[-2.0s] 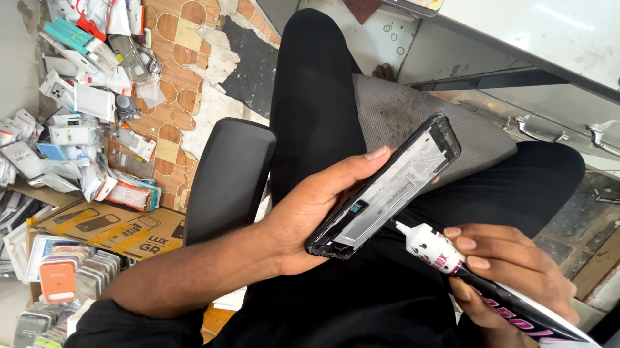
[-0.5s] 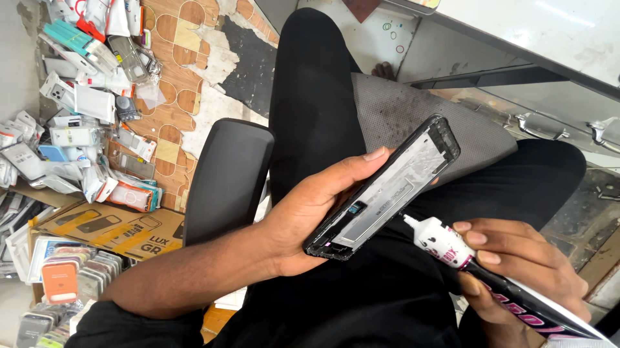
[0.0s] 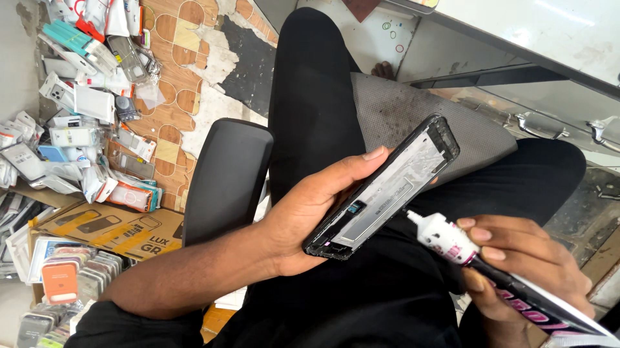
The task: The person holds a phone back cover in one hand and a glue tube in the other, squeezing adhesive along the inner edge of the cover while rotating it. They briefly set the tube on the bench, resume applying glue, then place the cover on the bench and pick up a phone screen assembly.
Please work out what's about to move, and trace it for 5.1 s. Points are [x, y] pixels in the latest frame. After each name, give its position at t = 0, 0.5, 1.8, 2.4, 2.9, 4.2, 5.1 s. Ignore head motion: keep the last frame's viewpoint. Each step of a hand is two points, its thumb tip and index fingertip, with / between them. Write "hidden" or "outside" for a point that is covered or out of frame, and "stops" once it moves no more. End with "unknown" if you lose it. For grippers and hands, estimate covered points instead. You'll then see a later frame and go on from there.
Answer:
black, pink and white glue tube: [502, 278] [509, 275] [515, 269] [517, 267] [518, 266] [536, 247] [533, 250]
right hand: [460, 264]/[491, 245] [472, 258]/[500, 238] [478, 258]/[509, 234] [481, 257]/[514, 233] [481, 255]/[514, 232] [501, 230]/[531, 216] [500, 237]/[533, 218]

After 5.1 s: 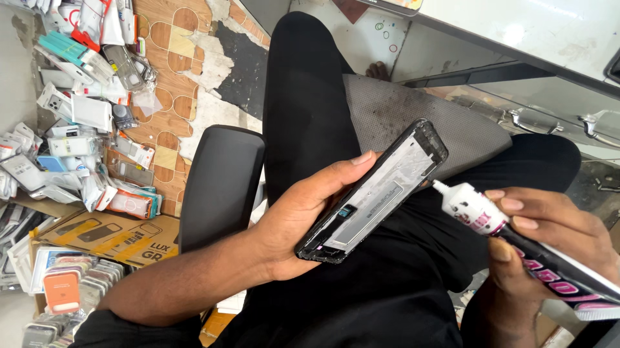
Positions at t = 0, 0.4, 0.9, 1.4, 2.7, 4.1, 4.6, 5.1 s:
black phone frame with silver interior: [373, 191] [373, 191] [372, 192] [373, 192] [373, 192] [344, 186] [356, 187] [356, 211]
black, pink and white glue tube: [525, 247] [530, 242] [528, 245] [537, 233] [545, 226] outside outside outside
left hand: [360, 157]/[402, 172] [362, 158]/[404, 175] [359, 159]/[403, 175] [363, 159]/[404, 174] [361, 159]/[405, 174] [336, 142]/[378, 157] [352, 140]/[406, 154] [343, 145]/[425, 162]
right hand: [492, 235]/[524, 215] [497, 232]/[529, 214] [495, 233]/[524, 215] [511, 229]/[547, 209] [520, 214]/[564, 197] outside outside outside

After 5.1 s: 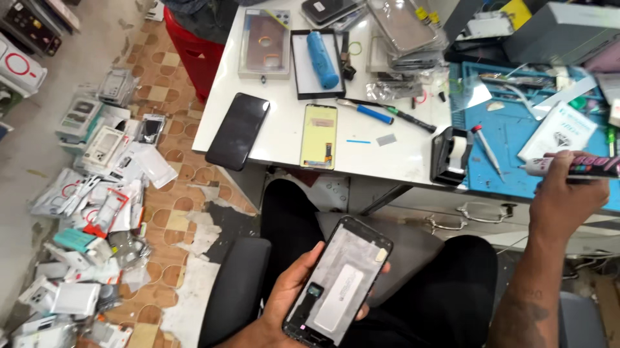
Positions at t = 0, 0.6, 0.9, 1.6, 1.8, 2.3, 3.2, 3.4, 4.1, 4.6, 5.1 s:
black phone frame with silver interior: [338, 282] [348, 322] [352, 326] [350, 330] [350, 331] [345, 319] [334, 283] [332, 278] [340, 284] [332, 273] [304, 241]
black, pink and white glue tube: [576, 166] [502, 217] [484, 236] [486, 254] [486, 254] [519, 238] [569, 144] [558, 115] [527, 97] [478, 96] [479, 104]
left hand: [320, 241]/[367, 239] [326, 274]/[384, 282] [327, 281]/[380, 294] [327, 285]/[380, 303] [327, 287]/[383, 301] [325, 276]/[379, 291] [320, 243]/[363, 248] [318, 239]/[361, 245] [325, 243]/[371, 248] [309, 235]/[358, 237] [265, 218]/[315, 215]
right hand: [550, 157]/[544, 161] [510, 230]/[504, 216] [489, 240]/[482, 231] [480, 243]/[475, 239] [481, 242]/[474, 240] [517, 232]/[510, 231] [533, 137]/[565, 137] [518, 119]/[558, 113] [492, 109]/[524, 93] [475, 99]/[502, 92] [353, 188]/[337, 188]

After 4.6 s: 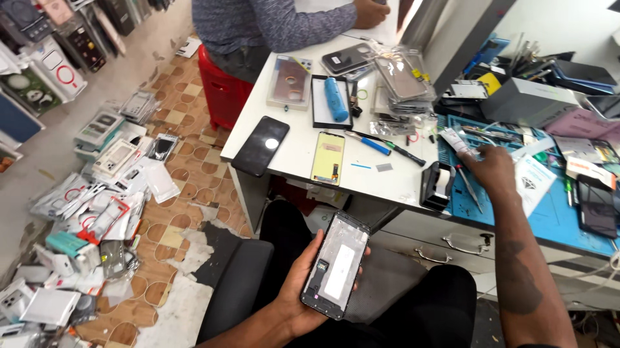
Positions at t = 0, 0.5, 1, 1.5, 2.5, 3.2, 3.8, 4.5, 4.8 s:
black phone frame with silver interior: [335, 265] [313, 239] [286, 214] [303, 211] [346, 175] [338, 174] stops
phone screen assembly with yellow backing: [327, 159] [327, 159] [327, 160] [364, 188] [447, 230] [457, 233] [471, 203] [357, 147] [352, 155]
left hand: [320, 231]/[359, 236] [282, 216]/[323, 218] [239, 200]/[290, 192] [257, 197]/[302, 187] [319, 165]/[322, 161] [308, 168]/[307, 179] [317, 179]/[315, 186] [348, 181]/[357, 156] [349, 190]/[356, 171]
right hand: [456, 145]/[477, 142] [355, 203]/[340, 205] [323, 170]/[313, 181] [376, 210]/[371, 209] [440, 259]/[433, 240] [452, 266]/[445, 231] [492, 227]/[457, 200] [381, 177]/[370, 145] [380, 182]/[366, 150]

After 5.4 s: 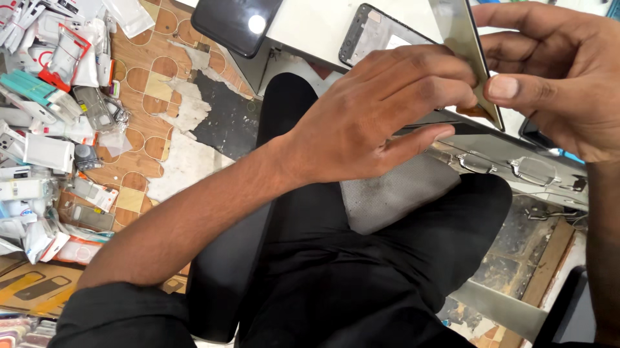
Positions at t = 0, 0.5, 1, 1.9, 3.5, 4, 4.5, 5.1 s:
phone screen assembly with yellow backing: [467, 48] [438, 43] [426, 60] hidden hidden hidden hidden [507, 40]
left hand: [446, 137]/[460, 105] [408, 120]/[420, 93] [399, 137]/[398, 87] [392, 148]/[395, 85] unknown
right hand: [490, 82]/[468, 18] [450, 93]/[465, 11] [424, 95]/[440, 57] [412, 99]/[418, 99] unknown

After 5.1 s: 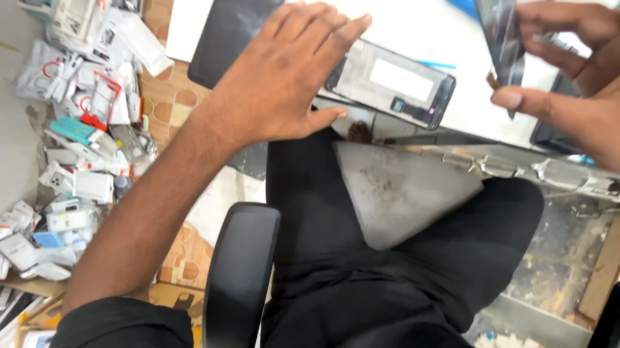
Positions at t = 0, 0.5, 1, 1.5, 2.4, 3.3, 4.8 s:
phone screen assembly with yellow backing: [502, 43] [523, 26] [515, 21] [534, 17] [538, 17] [437, 61] hidden
left hand: [341, 113]/[360, 18] [340, 102]/outside [349, 106]/outside [339, 117]/[322, 33] [311, 125]/[323, 103] [412, 192]/[430, 109] unknown
right hand: [500, 96]/[522, 20] [523, 107]/outside [517, 101]/outside [530, 98]/outside [535, 102]/outside [462, 121]/[470, 42] [412, 142]/[424, 135]

